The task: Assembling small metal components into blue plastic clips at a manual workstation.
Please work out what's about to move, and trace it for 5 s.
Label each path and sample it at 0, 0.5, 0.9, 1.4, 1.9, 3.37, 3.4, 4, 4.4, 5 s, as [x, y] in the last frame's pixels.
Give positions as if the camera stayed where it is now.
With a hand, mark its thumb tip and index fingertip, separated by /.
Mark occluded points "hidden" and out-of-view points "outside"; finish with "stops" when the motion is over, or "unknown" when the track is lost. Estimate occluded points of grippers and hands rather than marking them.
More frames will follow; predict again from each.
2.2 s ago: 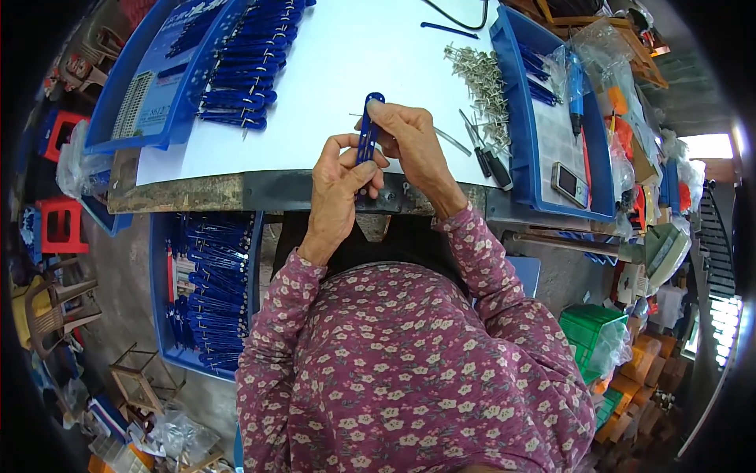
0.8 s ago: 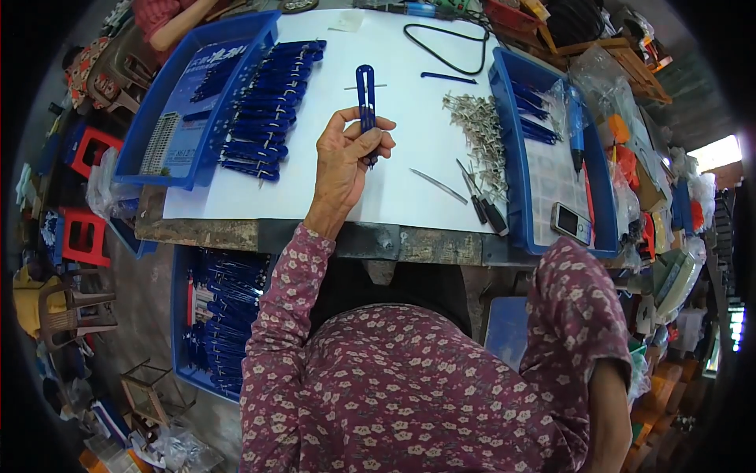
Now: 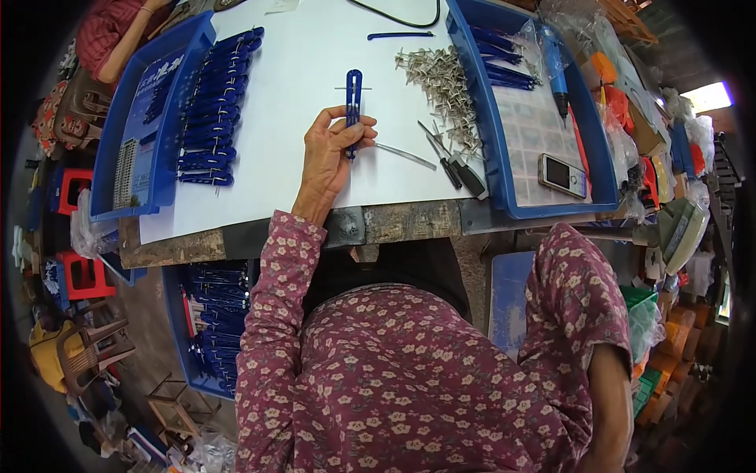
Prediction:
blue two-legged plastic clip with metal cross pin: [353, 111] [356, 112] [328, 99] [299, 86] [310, 89] [322, 97] [324, 97] [334, 99] [334, 100] [352, 101]
left hand: [360, 123]/[354, 111] [355, 121]/[358, 113] [335, 109]/[329, 96] [309, 91]/[302, 70] [315, 93]/[317, 75] [329, 97]/[334, 85] [329, 96]/[335, 84] [337, 90]/[347, 86] [340, 97]/[346, 89] [356, 106]/[356, 93]
right hand: [603, 314]/[594, 308] [528, 295]/[515, 286] [386, 282]/[379, 271] [333, 162]/[331, 165] [333, 156]/[329, 159] [173, 460]/[175, 455] [171, 462]/[175, 456] outside/[165, 464] [229, 261]/[217, 265] [349, 83]/[351, 79]

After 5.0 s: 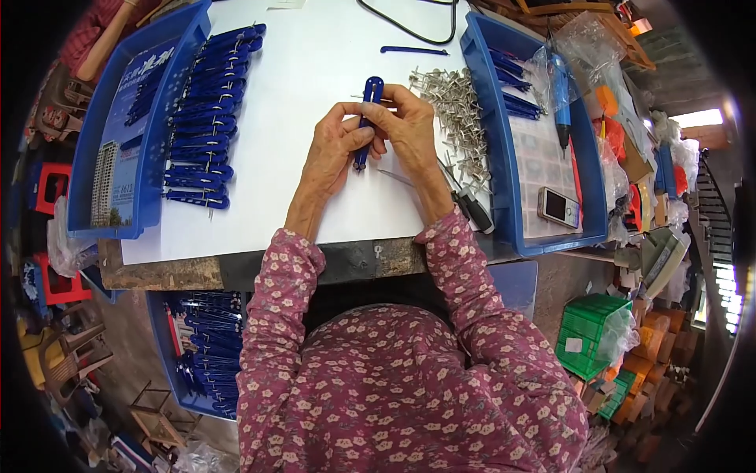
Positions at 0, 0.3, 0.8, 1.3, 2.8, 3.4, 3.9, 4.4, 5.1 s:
right hand: [368, 104]/[368, 97] [378, 97]/[379, 113] [374, 108]/[374, 99] [375, 98]/[383, 75] [372, 96]/[381, 73] [372, 99]/[375, 79] [367, 107]/[370, 82] stops

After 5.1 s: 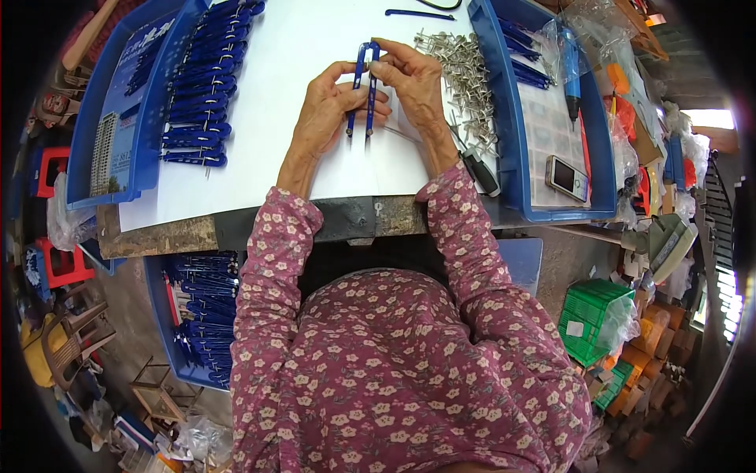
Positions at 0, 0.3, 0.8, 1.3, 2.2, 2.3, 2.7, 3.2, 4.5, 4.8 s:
blue two-legged plastic clip with metal cross pin: [364, 88] [365, 89] [363, 86] [371, 91] [372, 93] [374, 92] [364, 88] [363, 88] [368, 30] [367, 39]
left hand: [368, 87]/[372, 71] [365, 91]/[371, 75] [368, 88]/[368, 68] [374, 94]/[371, 65] [373, 95]/[368, 61] [374, 95]/[369, 62] [368, 91]/[364, 57] [367, 90]/[362, 57] [373, 32]/[373, 25] [371, 38]/[371, 31]
right hand: [372, 66]/[374, 43] [373, 70]/[375, 47] [375, 70]/[380, 41] [370, 71]/[382, 37] [372, 65]/[380, 38] [376, 62]/[380, 42] [372, 73]/[376, 43] [371, 75]/[373, 42] [381, 61]/[372, 77] [373, 64]/[375, 80]

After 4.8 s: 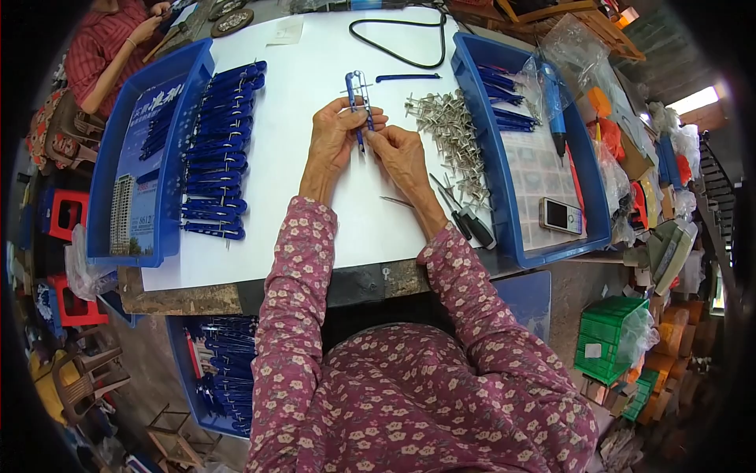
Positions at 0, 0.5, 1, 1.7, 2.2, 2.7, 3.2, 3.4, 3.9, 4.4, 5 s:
blue two-legged plastic clip with metal cross pin: [360, 110] [364, 111] [364, 109] [367, 111] [368, 111] [368, 112] [364, 103] [380, 101] [406, 147] [382, 108] [374, 115]
right hand: [369, 134]/[371, 149] [371, 136]/[373, 149] [370, 138]/[370, 149] [371, 142]/[370, 150] [370, 143]/[368, 152] [371, 142]/[368, 153] [377, 138]/[380, 148] [411, 114]/[412, 116] [449, 107]/[442, 111] [389, 128]/[381, 133] [369, 141]/[366, 151]

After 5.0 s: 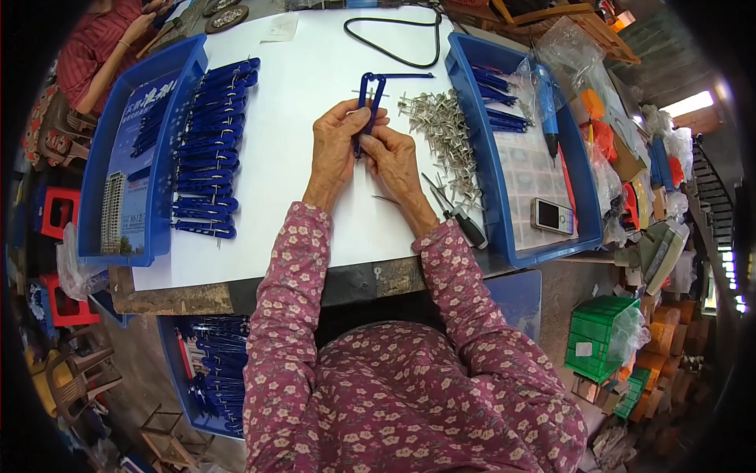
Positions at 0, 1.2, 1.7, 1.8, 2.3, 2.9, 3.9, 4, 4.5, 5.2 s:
left hand: [366, 111]/[373, 104] [367, 123]/[371, 109] stops
right hand: [363, 140]/[359, 150] [367, 144]/[361, 146] [370, 146]/[363, 147] [372, 147]/[364, 147] [377, 150]/[368, 151] [379, 152]/[369, 153] [378, 149]/[371, 151] stops

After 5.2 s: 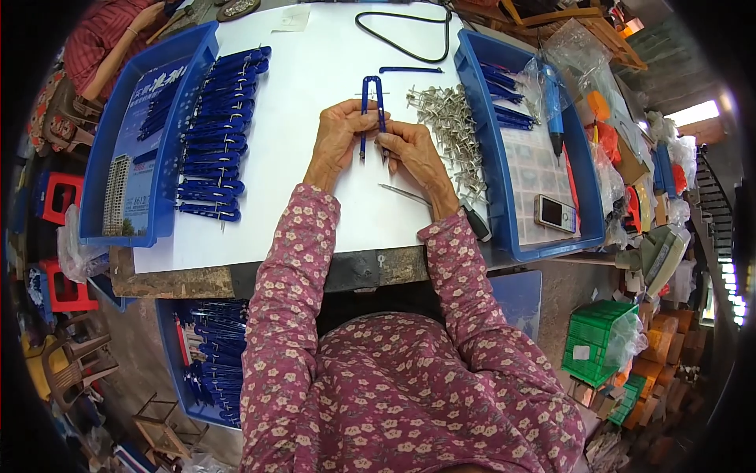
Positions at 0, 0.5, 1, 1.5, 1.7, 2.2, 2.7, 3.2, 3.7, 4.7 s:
blue two-legged plastic clip with metal cross pin: [372, 117] [371, 115] [370, 134] [372, 151] [372, 150] [373, 150] [373, 152] [370, 152] stops
left hand: [376, 115]/[379, 107] [373, 109]/[377, 106] [371, 128]/[377, 126] [377, 145]/[370, 134] [377, 143]/[367, 127] [375, 146]/[368, 124] [374, 148]/[369, 127] [373, 148]/[369, 129] [373, 150]/[370, 131] [370, 150]/[371, 114]
right hand: [381, 137]/[372, 140] [376, 136]/[369, 141] [386, 115]/[372, 124] [383, 121]/[384, 136] [382, 125]/[379, 139] [381, 128]/[379, 136] [381, 130]/[380, 140] [379, 124]/[376, 131] [376, 127]/[375, 136] [373, 135]/[368, 132]

